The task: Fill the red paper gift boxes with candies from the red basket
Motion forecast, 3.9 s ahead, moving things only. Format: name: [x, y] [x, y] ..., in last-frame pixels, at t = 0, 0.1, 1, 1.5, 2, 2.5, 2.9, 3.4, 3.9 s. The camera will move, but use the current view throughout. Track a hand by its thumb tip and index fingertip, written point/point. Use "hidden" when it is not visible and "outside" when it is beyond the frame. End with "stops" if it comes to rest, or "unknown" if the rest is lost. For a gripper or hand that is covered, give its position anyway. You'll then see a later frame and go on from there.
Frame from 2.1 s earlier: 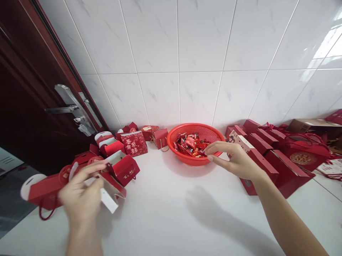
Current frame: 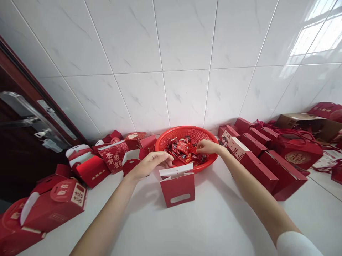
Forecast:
handful of wrapped candies: hidden hidden [196, 151] [195, 148] [193, 140] [200, 135] [204, 136] stops
left hand: [170, 154]/[173, 162] [173, 150]/[175, 158] [187, 166]/[190, 161] [192, 160]/[190, 162] [194, 136]/[194, 137] [185, 134]/[188, 132] [182, 146]/[184, 147] [180, 148]/[183, 150] [185, 157]/[186, 154]
right hand: [195, 152]/[198, 152] [195, 157]/[194, 154] [196, 159]/[192, 153] [194, 151]/[192, 149] [192, 132]/[191, 134] [200, 130]/[202, 130] [204, 129]/[206, 130] [203, 132]/[209, 131] [204, 133]/[205, 128]

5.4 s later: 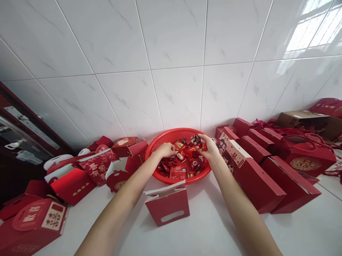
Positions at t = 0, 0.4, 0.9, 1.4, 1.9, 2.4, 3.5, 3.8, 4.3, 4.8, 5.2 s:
red gift box with oval window: [168, 205] [168, 205] [168, 205] [168, 205] [168, 205] [168, 205] [168, 205] [168, 205] [174, 204] [180, 201] [180, 202]
handful of wrapped candies: [199, 143] [196, 144] [196, 143] [195, 144] [197, 144] [198, 143] [192, 166] [199, 171] [193, 174] [191, 177] [183, 179]
left hand: [176, 154]/[174, 155] [188, 137]/[189, 139] [189, 135]/[189, 138] [193, 138]/[193, 139] [185, 143]/[188, 145] [183, 156]/[181, 155] [169, 169]/[171, 162] [159, 190]/[161, 174] [166, 191]/[169, 181] [171, 193]/[174, 178] [172, 198]/[175, 177]
right hand: [197, 135]/[199, 135] [194, 140]/[196, 136] [195, 133]/[196, 136] [190, 136]/[191, 138] [193, 134]/[195, 136] [197, 133]/[200, 135] [181, 165]/[183, 161] [186, 166]/[188, 166] [182, 177]/[196, 183] [185, 179]/[196, 183] [180, 180]/[188, 185]

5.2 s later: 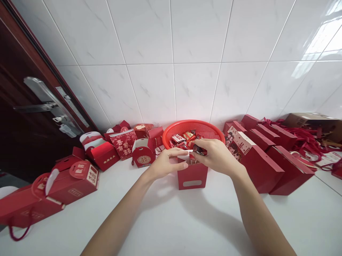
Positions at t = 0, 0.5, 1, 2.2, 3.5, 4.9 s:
handful of wrapped candies: [199, 150] [197, 148] [196, 146] [187, 149] [184, 149] [193, 142]
left hand: [189, 166]/[189, 153] [189, 166]/[191, 155] [190, 163]/[193, 156] [186, 153]/[185, 157] [184, 150]/[183, 156] [184, 153]/[186, 155]
right hand: [196, 152]/[204, 154] [187, 147]/[195, 150] [189, 139]/[196, 144] [189, 160]/[187, 157] [200, 146]/[189, 147] [194, 142]/[197, 143]

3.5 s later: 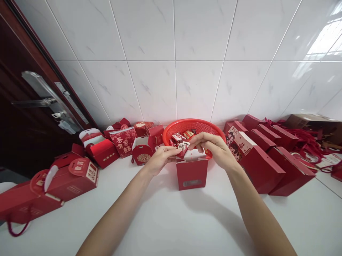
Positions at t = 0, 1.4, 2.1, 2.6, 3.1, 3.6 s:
handful of wrapped candies: [184, 148] [194, 141] [190, 153] hidden hidden hidden
left hand: [184, 149]/[183, 155] [184, 152]/[187, 154] [187, 158]/[189, 154] [186, 159]/[188, 150] [185, 160]/[187, 151] [179, 150]/[178, 138]
right hand: [201, 145]/[189, 146] [195, 141]/[198, 142] [196, 153]/[198, 154] [193, 158]/[190, 163] [199, 146]/[197, 148] [200, 141]/[204, 150]

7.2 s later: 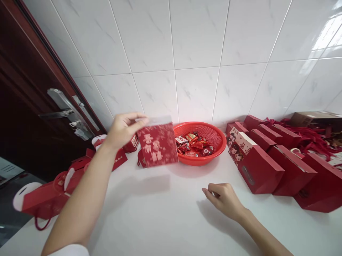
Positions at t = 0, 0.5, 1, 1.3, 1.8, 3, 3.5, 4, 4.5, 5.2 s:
red floral gift box with gold characters: [158, 143] [186, 172] stops
handful of wrapped candies: hidden hidden hidden hidden [197, 134] [193, 128] [201, 130] [205, 131] [205, 132] [202, 134]
left hand: [150, 120]/[148, 121] [183, 158]/[185, 159] [183, 144]/[185, 146] [187, 141]/[189, 142] [185, 146]/[186, 149] [194, 135]/[192, 133] [183, 134]/[186, 135] [184, 150]/[185, 150] [191, 148]/[187, 148] [190, 130]/[187, 136]
right hand: [205, 188]/[219, 197] [208, 183]/[221, 193] [212, 138]/[220, 148] [203, 137]/[203, 137] [196, 137]/[196, 135] [192, 127]/[194, 127] [199, 122]/[200, 126] [204, 121]/[204, 125] [204, 120]/[205, 125] [199, 128]/[201, 129]

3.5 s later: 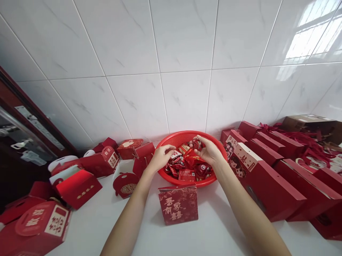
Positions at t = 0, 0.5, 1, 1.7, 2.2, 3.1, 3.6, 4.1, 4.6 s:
handful of wrapped candies: [197, 145] [201, 145] [201, 147] [198, 151] [200, 151] [200, 150] [200, 150] [197, 151] [190, 149]
left hand: [174, 150]/[178, 150] [177, 168]/[178, 168] [185, 165]/[181, 166] [183, 145]/[179, 152] [179, 154]/[182, 157] [177, 165]/[175, 166] [180, 172]/[181, 166] [184, 149]/[183, 148] [177, 153]/[184, 153]
right hand: [194, 135]/[195, 139] [199, 133]/[199, 139] [199, 133]/[201, 138] [194, 144]/[197, 143] [194, 142]/[198, 143] [195, 141]/[197, 143] [195, 141]/[197, 144] [193, 140]/[197, 144] [191, 145]/[192, 144]

